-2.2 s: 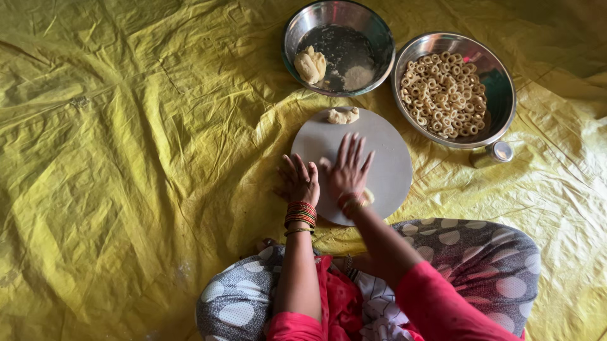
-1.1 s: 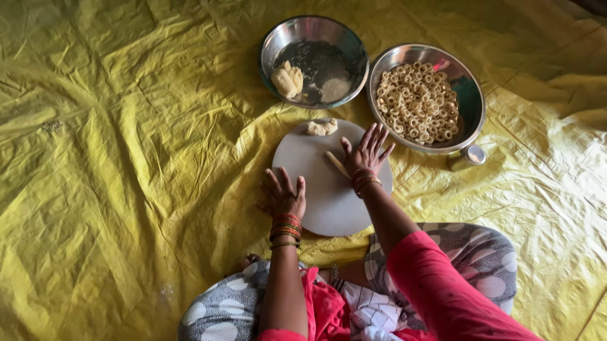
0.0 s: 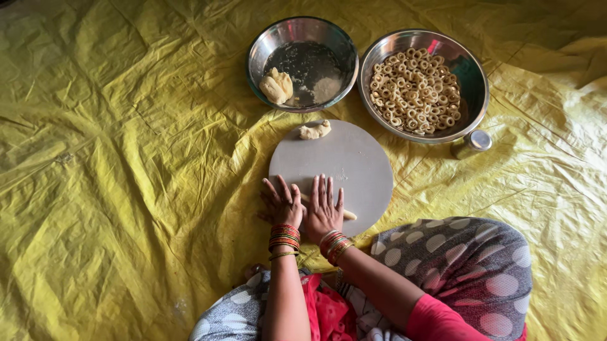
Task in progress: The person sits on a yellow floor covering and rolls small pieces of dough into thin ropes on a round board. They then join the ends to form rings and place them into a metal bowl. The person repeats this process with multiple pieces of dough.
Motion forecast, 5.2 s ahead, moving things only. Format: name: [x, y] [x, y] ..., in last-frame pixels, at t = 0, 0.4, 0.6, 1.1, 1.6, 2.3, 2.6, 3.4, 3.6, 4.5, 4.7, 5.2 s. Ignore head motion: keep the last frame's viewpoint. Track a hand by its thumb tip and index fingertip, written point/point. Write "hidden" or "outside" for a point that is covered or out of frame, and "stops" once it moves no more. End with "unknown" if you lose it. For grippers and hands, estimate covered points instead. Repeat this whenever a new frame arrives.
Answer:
long dough rope: [328, 206] [331, 175] [334, 184] [319, 207] [321, 193] [315, 178] [318, 182] [305, 185] [310, 178] hidden hidden hidden
short dough rope: hidden hidden hidden hidden hidden hidden hidden [325, 185] [325, 181] [314, 149] stops
left hand: [296, 187]/[277, 176] [298, 186]/[277, 176] [297, 186]/[277, 175] [295, 186]/[275, 175] [296, 186]/[277, 174] [299, 187]/[276, 176] [316, 191]/[313, 174] [295, 180]/[296, 173] [311, 180]/[308, 167] [285, 185]/[279, 177] [281, 185]/[277, 177] [275, 185]/[269, 179]
right hand: [303, 203]/[322, 174] [320, 144]/[350, 123] [312, 161]/[341, 139] [321, 210]/[314, 201] [326, 190]/[324, 172] [330, 189]/[335, 164] [323, 188]/[325, 178] [317, 197]/[317, 179] [316, 184]/[315, 176] [318, 162]/[345, 129] [314, 201]/[322, 165] [324, 195]/[325, 161]

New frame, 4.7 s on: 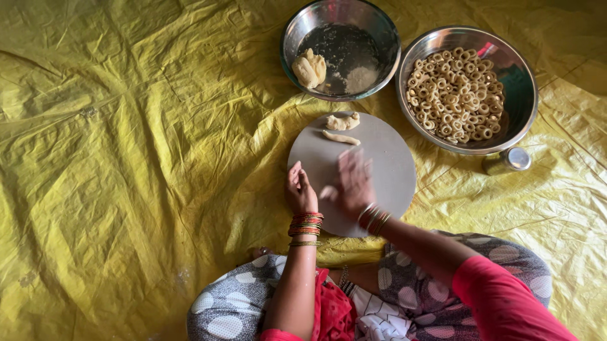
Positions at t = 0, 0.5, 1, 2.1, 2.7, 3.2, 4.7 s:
long dough rope: hidden hidden hidden [341, 204] [331, 210] [323, 216] [353, 172]
left hand: [301, 170]/[298, 162] [295, 171]/[289, 163] [291, 170]/[288, 163] [259, 193]/[257, 181] [281, 183]/[273, 178] stops
right hand: [331, 192]/[346, 157] [343, 187]/[350, 152] [335, 185]/[347, 150] [348, 152]/[382, 123] [320, 193]/[343, 158] [303, 213]/[318, 171] [331, 159]/[370, 142]

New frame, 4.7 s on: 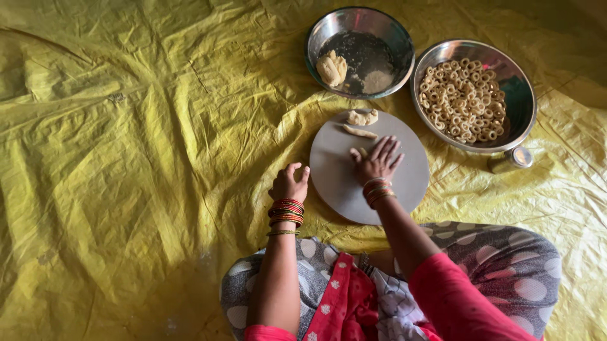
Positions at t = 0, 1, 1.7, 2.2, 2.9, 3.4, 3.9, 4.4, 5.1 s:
long dough rope: [370, 163] [365, 182] [376, 164] [369, 170] [384, 164] [379, 166] [370, 170] [397, 160] [361, 163]
left hand: [308, 168]/[298, 165] [308, 170]/[297, 167] [310, 172]/[300, 170] [312, 173]/[302, 171] [313, 174]/[301, 170] [315, 176]/[304, 171] [317, 178]/[306, 174] stops
right hand: [351, 149]/[386, 136] [328, 177]/[359, 158] [367, 152]/[400, 143] [356, 168]/[389, 156] [382, 153]/[416, 150] [372, 161]/[406, 150] [354, 178]/[384, 161] [400, 178]/[413, 172] [389, 152]/[387, 153]

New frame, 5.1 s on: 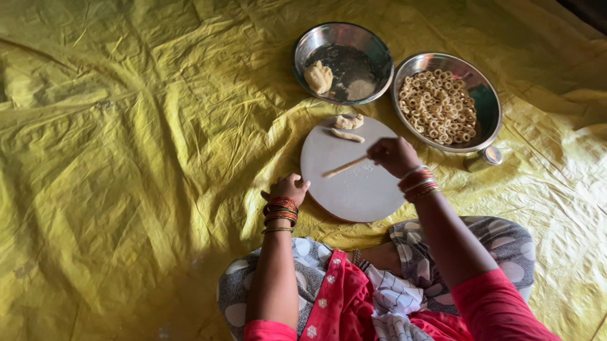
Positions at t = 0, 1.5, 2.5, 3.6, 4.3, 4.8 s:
long dough rope: [348, 165] [357, 189] [368, 171] [355, 197] [349, 198] [344, 190]
left hand: [309, 183]/[297, 179] [315, 182]/[302, 180] [305, 183]/[305, 177] [295, 181]/[298, 177] [292, 178]/[294, 175] [293, 177]/[294, 174]
right hand: [373, 154]/[372, 154] [312, 187]/[336, 159] [324, 138]/[351, 117] [316, 197]/[327, 164] [337, 144]/[351, 123] [311, 171]/[330, 134]

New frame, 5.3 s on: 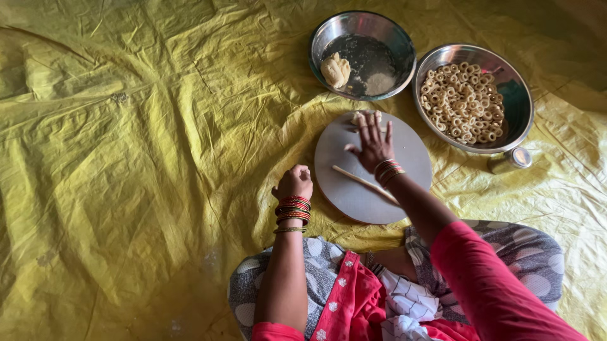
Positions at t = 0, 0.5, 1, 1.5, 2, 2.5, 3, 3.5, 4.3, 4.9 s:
long dough rope: [366, 184] [364, 189] [365, 187] [382, 164] [384, 162] [383, 164] [386, 161] [383, 168] [382, 174] [387, 165]
left hand: [306, 175]/[309, 173] [310, 172]/[306, 172] [315, 173]/[307, 173] [317, 175]/[309, 175] [319, 176]/[308, 174] [320, 177]/[308, 174] [320, 176]/[309, 174] [320, 169]/[312, 175] stops
right hand: [344, 146]/[361, 113] [343, 212]/[354, 172] [342, 206]/[351, 171] [393, 136]/[417, 118] [374, 154]/[403, 133] [378, 160]/[401, 135] [387, 162]/[410, 131] [389, 168]/[403, 137] [380, 178]/[397, 145] [389, 184]/[412, 158]

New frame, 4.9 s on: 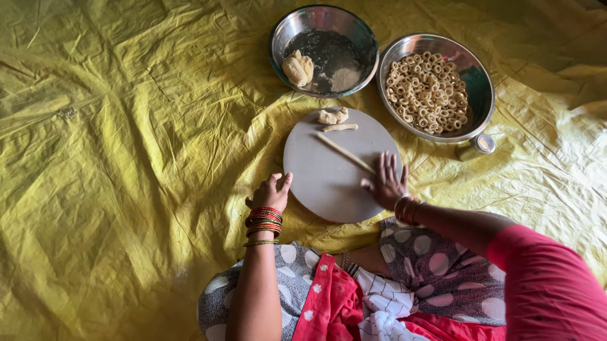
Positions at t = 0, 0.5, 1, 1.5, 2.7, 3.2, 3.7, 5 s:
long dough rope: [358, 162] [358, 166] [351, 177] [350, 170] [348, 173] [348, 176] [365, 147] [344, 175]
right hand: [362, 180]/[383, 153] [364, 183]/[384, 158] [362, 149]/[385, 124] [350, 152]/[372, 122] [348, 192]/[358, 155] [349, 197]/[356, 160] [383, 112]/[409, 81] [324, 167]/[347, 136]

